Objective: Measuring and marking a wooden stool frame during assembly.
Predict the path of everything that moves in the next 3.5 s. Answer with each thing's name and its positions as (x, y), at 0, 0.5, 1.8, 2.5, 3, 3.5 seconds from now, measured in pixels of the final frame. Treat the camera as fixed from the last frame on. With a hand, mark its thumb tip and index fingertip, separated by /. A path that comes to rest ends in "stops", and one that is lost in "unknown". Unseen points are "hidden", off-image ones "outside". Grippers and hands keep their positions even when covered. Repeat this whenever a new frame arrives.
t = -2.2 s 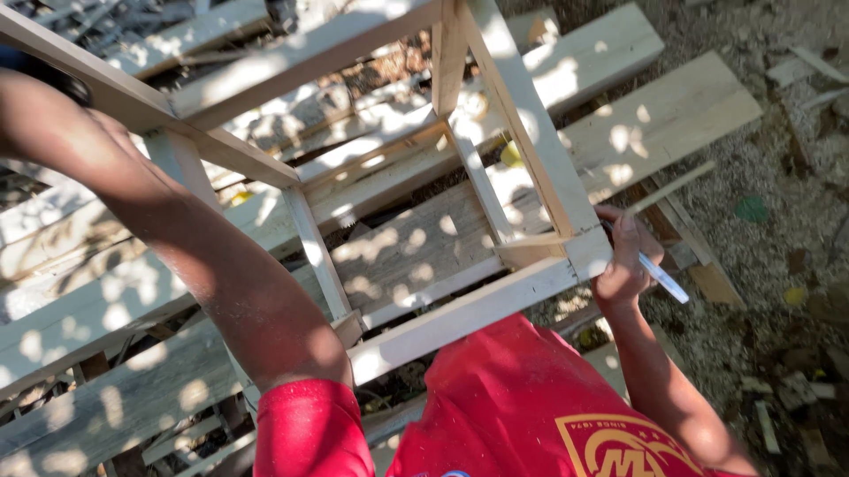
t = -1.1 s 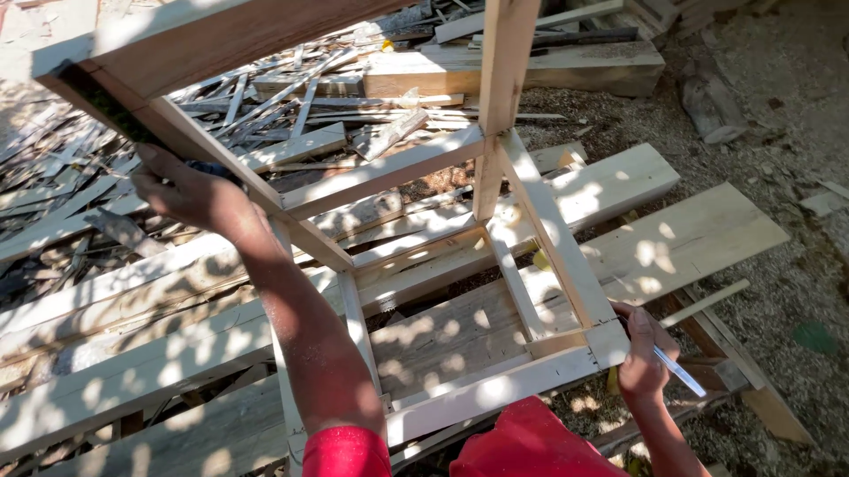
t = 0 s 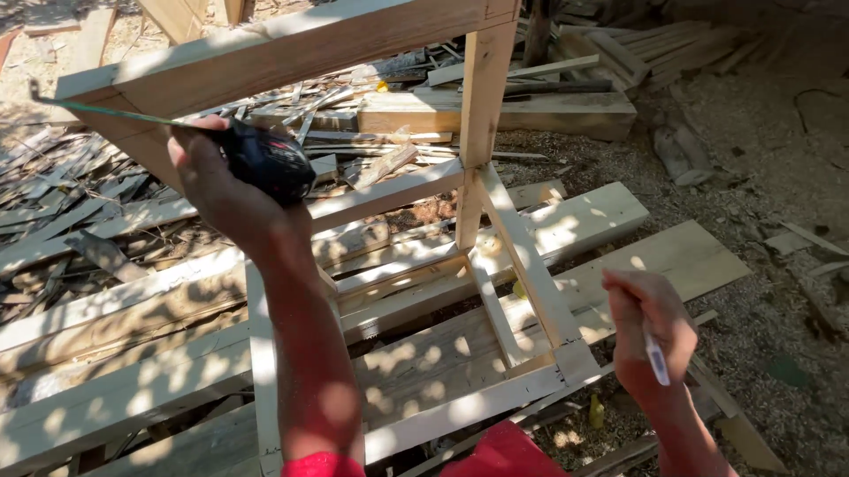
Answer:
black tape measure with green blade: (265, 159) (460, 258) (367, 32) (356, 30) (347, 32) (339, 40)
white ballpoint pen: (654, 352) (487, 248) hidden hidden outside outside
left hand: (169, 144)/(206, 129) (411, 202)/(429, 197) (88, 122)/(81, 125) (76, 121)/(79, 115) (44, 116)/(53, 113) (44, 120)/(55, 120)
right hand: (614, 294)/(611, 277) (447, 257)/(435, 208) unknown

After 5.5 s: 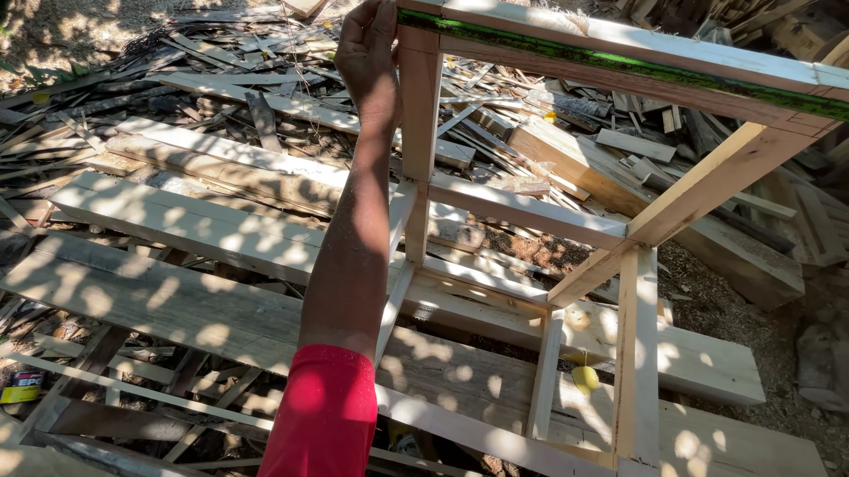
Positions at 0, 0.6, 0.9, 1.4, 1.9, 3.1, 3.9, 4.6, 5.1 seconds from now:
black tape measure with green blade: (630, 66) (617, 67) (618, 64) (616, 66) (634, 68) (648, 68) (630, 65) (620, 62) outside
left hand: (382, 16)/(383, 5) (378, 12)/(384, 20) (379, 13)/(384, 18) (380, 3)/(382, 14) (392, 5)/(395, 7) (394, 9)/(397, 7) (394, 3)/(397, 6) (395, 3)/(397, 3) (387, 29)/(386, 24)

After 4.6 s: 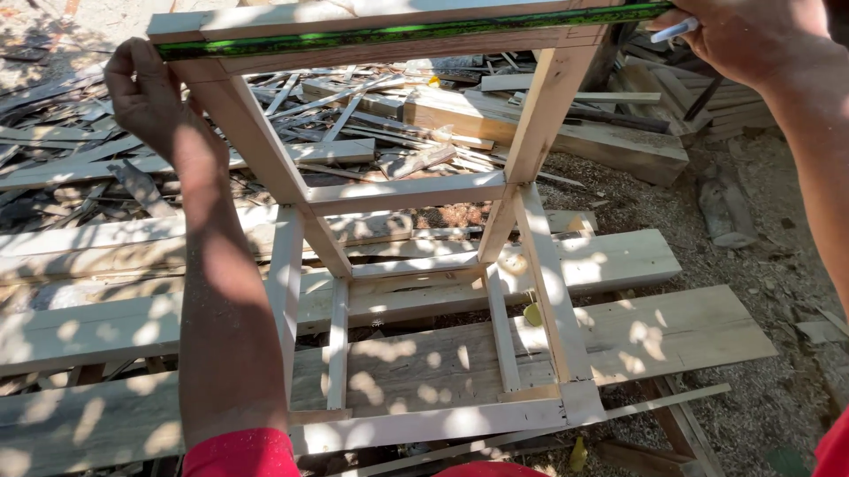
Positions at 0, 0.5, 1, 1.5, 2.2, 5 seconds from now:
black tape measure with green blade: (411, 32) (695, 111) (535, 261) (509, 170) (511, 171) outside
white ballpoint pen: hidden hidden (519, 212) (552, 132) (547, 131) outside
left hand: (137, 48)/(145, 46) (139, 79)/(139, 73) (390, 62)/(379, 66) (479, 9)/outside unknown

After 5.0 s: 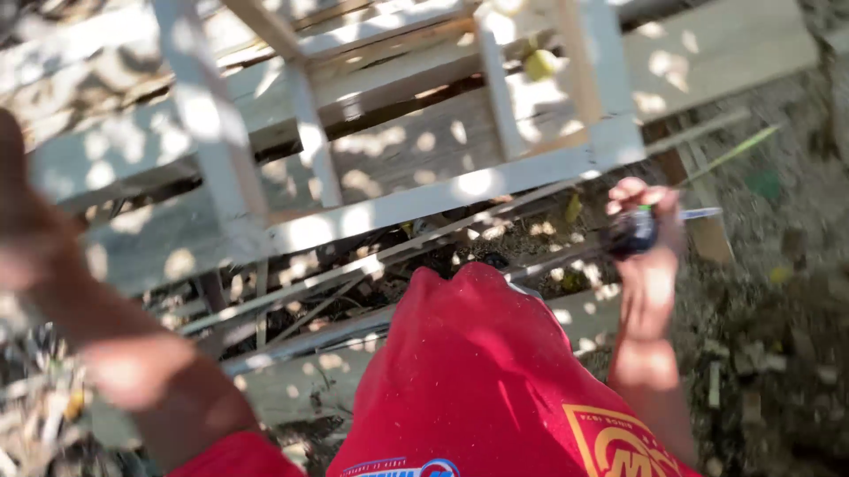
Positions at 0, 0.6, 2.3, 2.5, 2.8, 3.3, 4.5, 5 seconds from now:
wooden stool frame: (398, 93) (412, 114) hidden (332, 135) stops
black tape measure with green blade: (633, 232) (628, 183) (616, 261) (587, 255) (578, 254) (567, 250) (554, 244) (541, 237)
white ballpoint pen: (696, 213) (689, 138) (629, 191) (593, 185) (584, 183) (587, 190) (589, 181) (580, 172)
right hand: (677, 191)/(647, 200) (661, 126)/(634, 122) (591, 202)/(569, 209) (552, 202)/(535, 212) (547, 199)/(528, 209) (547, 205)/(529, 213) (548, 197)/(531, 176) (538, 184)/(519, 178)

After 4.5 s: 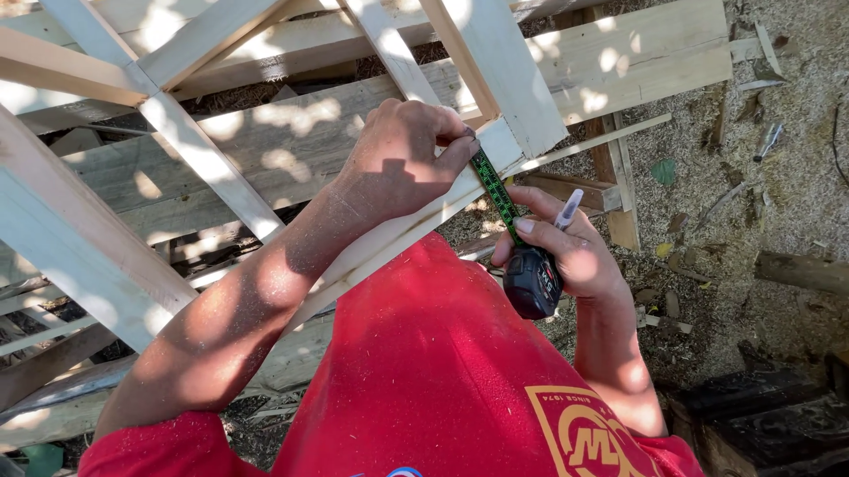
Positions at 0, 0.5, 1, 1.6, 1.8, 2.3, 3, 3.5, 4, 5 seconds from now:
black tape measure with green blade: (531, 280) (516, 269) (511, 266) (477, 249) (475, 212) (467, 217) stops
white ballpoint pen: (568, 209) (561, 200) (560, 203) (667, 209) (655, 183) (606, 119) (679, 92) (682, 86) stops
left hand: (468, 144)/(468, 145) (491, 170)/(462, 148) (487, 165)/(463, 138) (488, 166)/(462, 134) (491, 165)/(458, 137) (487, 165)/(462, 134) stops
right hand: (525, 224)/(504, 192) (517, 208)/(494, 195) (517, 208)/(493, 194) (679, 174)/(595, 182) (631, 165)/(597, 159) (544, 142)/(540, 138) (607, 104)/(602, 106) (618, 95)/(608, 100) stops

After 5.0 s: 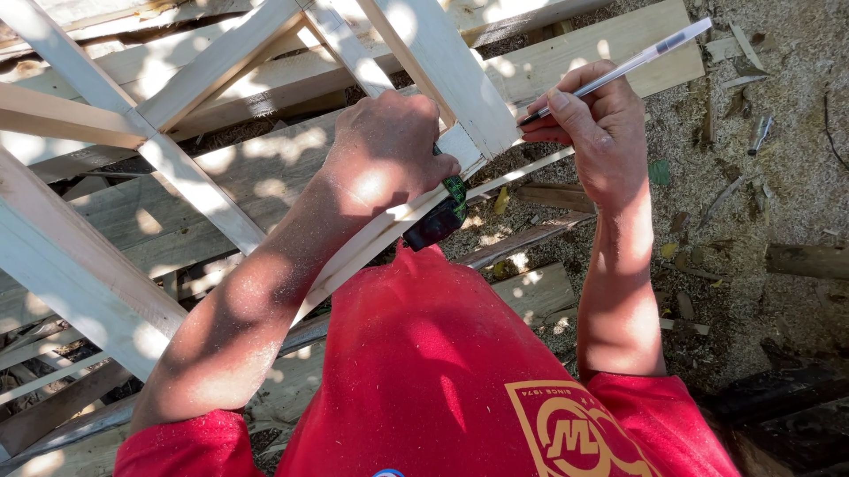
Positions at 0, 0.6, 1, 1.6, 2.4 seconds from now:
right hand: (559, 91)/(555, 92) (558, 90)/(555, 91) (558, 92)/(556, 91) (559, 92)/(557, 91) (577, 94)/(572, 94)

